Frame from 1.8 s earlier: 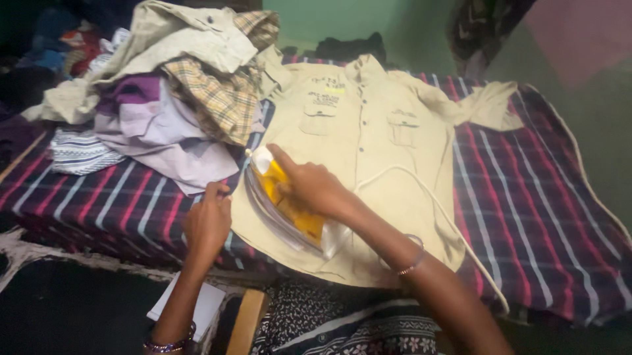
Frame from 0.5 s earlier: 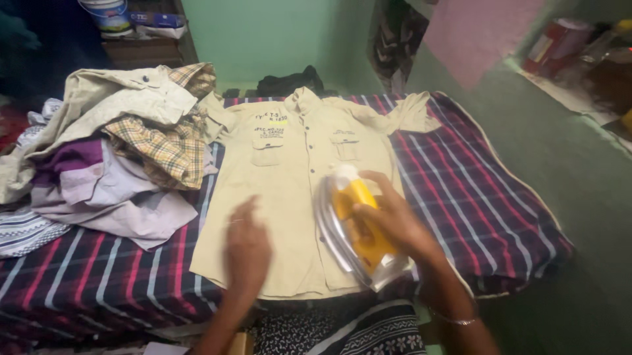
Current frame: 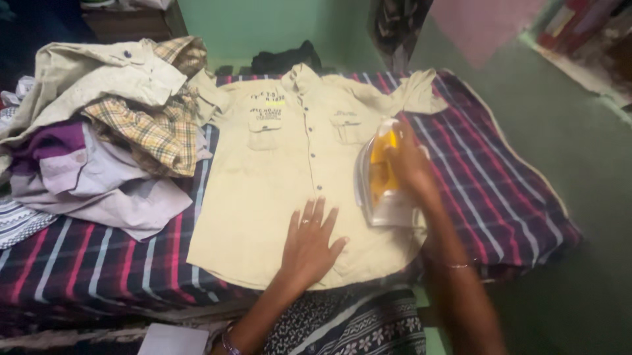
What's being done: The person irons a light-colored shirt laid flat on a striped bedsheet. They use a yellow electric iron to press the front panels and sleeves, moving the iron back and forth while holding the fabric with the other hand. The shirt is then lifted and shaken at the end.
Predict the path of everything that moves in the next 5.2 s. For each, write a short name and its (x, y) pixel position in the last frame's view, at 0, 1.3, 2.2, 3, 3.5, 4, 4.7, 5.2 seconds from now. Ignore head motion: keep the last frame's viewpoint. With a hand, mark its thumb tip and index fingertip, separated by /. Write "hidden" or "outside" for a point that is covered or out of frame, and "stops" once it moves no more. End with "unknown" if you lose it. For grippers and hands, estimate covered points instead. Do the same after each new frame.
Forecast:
yellow electric iron: (387, 177) (388, 160) (390, 144) (389, 139) (400, 162) (385, 129) (367, 125) (362, 120)
left hand: (346, 240)/(334, 207) (391, 263)/(387, 238) (387, 254)/(383, 238) (361, 164)/(345, 139) (360, 163)/(344, 138) (327, 149)/(330, 137) (321, 149)/(317, 127) (328, 152)/(310, 125)
right hand: (389, 151)/(399, 125) (389, 137)/(397, 113) (390, 121)/(397, 98) (389, 126)/(395, 94) (402, 142)/(404, 107) (384, 118)/(393, 83) (366, 113)/(361, 80) (359, 109)/(356, 75)

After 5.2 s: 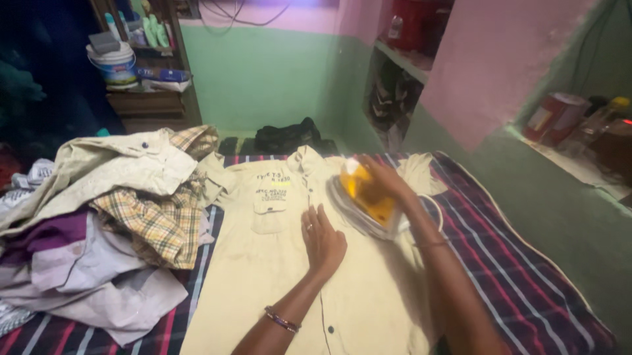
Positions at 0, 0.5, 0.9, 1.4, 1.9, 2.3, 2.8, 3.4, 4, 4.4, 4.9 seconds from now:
yellow electric iron: (367, 199) (358, 189) (356, 186) (353, 188) (361, 191) (355, 183) (378, 207) (377, 211) (375, 206) (378, 218) (382, 227)
right hand: (365, 189)/(361, 158) (355, 180)/(352, 151) (349, 172)/(345, 148) (352, 185)/(353, 153) (358, 187)/(357, 153) (352, 178)/(352, 148) (376, 200)/(377, 169) (373, 203)/(376, 172) (375, 197)/(376, 168) (385, 205)/(382, 176) (392, 216)/(386, 184)

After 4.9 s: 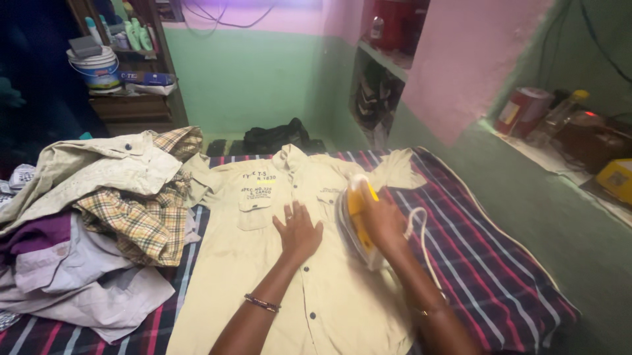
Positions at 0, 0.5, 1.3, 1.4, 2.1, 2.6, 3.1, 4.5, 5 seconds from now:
yellow electric iron: (362, 222) (357, 206) (359, 212) (362, 221) (361, 216) (369, 236) (371, 230) (380, 258) (373, 248)
left hand: (320, 224)/(300, 205) (319, 223)/(300, 204) (320, 224)/(301, 205) (320, 224)/(301, 205) (391, 313)/(392, 312) (435, 343)/(432, 340) (456, 328)/(456, 313) outside/(378, 342) outside/(378, 347)
right hand: (371, 211)/(365, 180) (364, 192)/(360, 166) (369, 196)/(361, 169) (373, 208)/(365, 180) (368, 207)/(359, 174) (375, 226)/(369, 191) (372, 222)/(366, 186) (381, 252)/(377, 212) (372, 240)/(370, 201)

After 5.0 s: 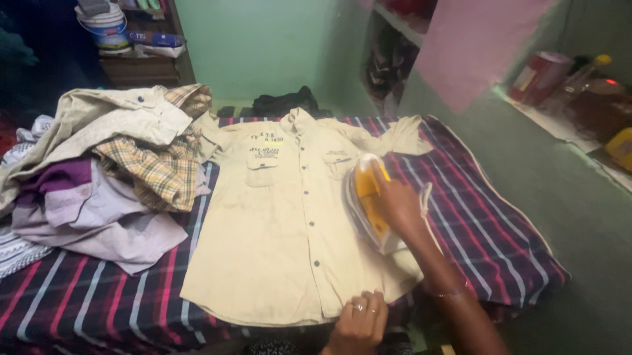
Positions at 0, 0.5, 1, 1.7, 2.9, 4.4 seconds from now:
yellow electric iron: (375, 204) (386, 232) (367, 213) (364, 210) (365, 227) (361, 213)
left hand: (375, 299)/(374, 290) (370, 300)/(374, 292) (372, 297)/(374, 291) (350, 282)/(340, 262) (345, 296)/(334, 276) (350, 249)/(316, 219)
right hand: (375, 196)/(375, 159) (389, 227)/(378, 186) (372, 207)/(354, 177) (375, 208)/(367, 171) (367, 221)/(353, 185) (363, 209)/(353, 178)

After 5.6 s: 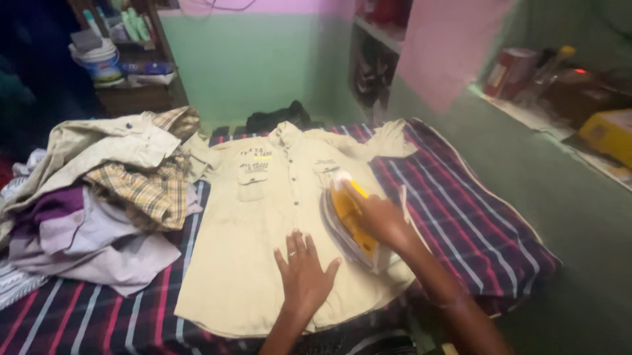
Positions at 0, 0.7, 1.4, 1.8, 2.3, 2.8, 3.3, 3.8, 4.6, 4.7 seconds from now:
yellow electric iron: (355, 222) (365, 223) (367, 227) (362, 227) (365, 239) (359, 224) (361, 223) (366, 195) (444, 157) (439, 153)
right hand: (357, 218)/(347, 184) (372, 214)/(363, 180) (376, 217)/(367, 181) (369, 217)/(363, 181) (370, 229)/(367, 190) (365, 215)/(361, 179) (363, 214)/(368, 177) (368, 179)/(377, 154) (450, 154)/(479, 137) (445, 149)/(476, 133)

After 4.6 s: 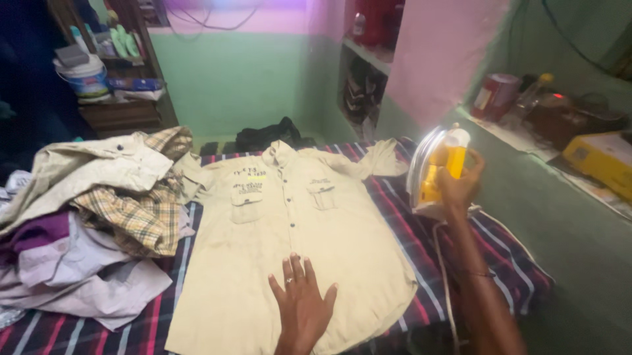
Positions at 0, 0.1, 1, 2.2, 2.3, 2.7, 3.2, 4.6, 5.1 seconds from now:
yellow electric iron: (438, 173) (434, 167) (425, 177) (429, 189) (428, 194) (425, 190) stops
cream button-up shirt with printed text: (292, 245) (292, 245) (292, 245) (292, 245) (292, 245) (292, 248) (273, 223) (325, 93) (301, 111)
left hand: (334, 285)/(304, 257) (333, 286)/(304, 258) (333, 286)/(305, 261) (391, 322)/(380, 303) (402, 325)/(390, 309) (403, 304)/(402, 300) (327, 169)/(329, 167) (147, 1)/outside (166, 34)/(155, 13)
right hand: (443, 168)/(470, 151) (438, 163)/(466, 147) (432, 180)/(443, 177) (430, 210)/(438, 204) (430, 226)/(435, 218) (398, 253)/(404, 258) (305, 295)/(303, 265) (443, 29)/(430, 15) (409, 40)/(404, 33)

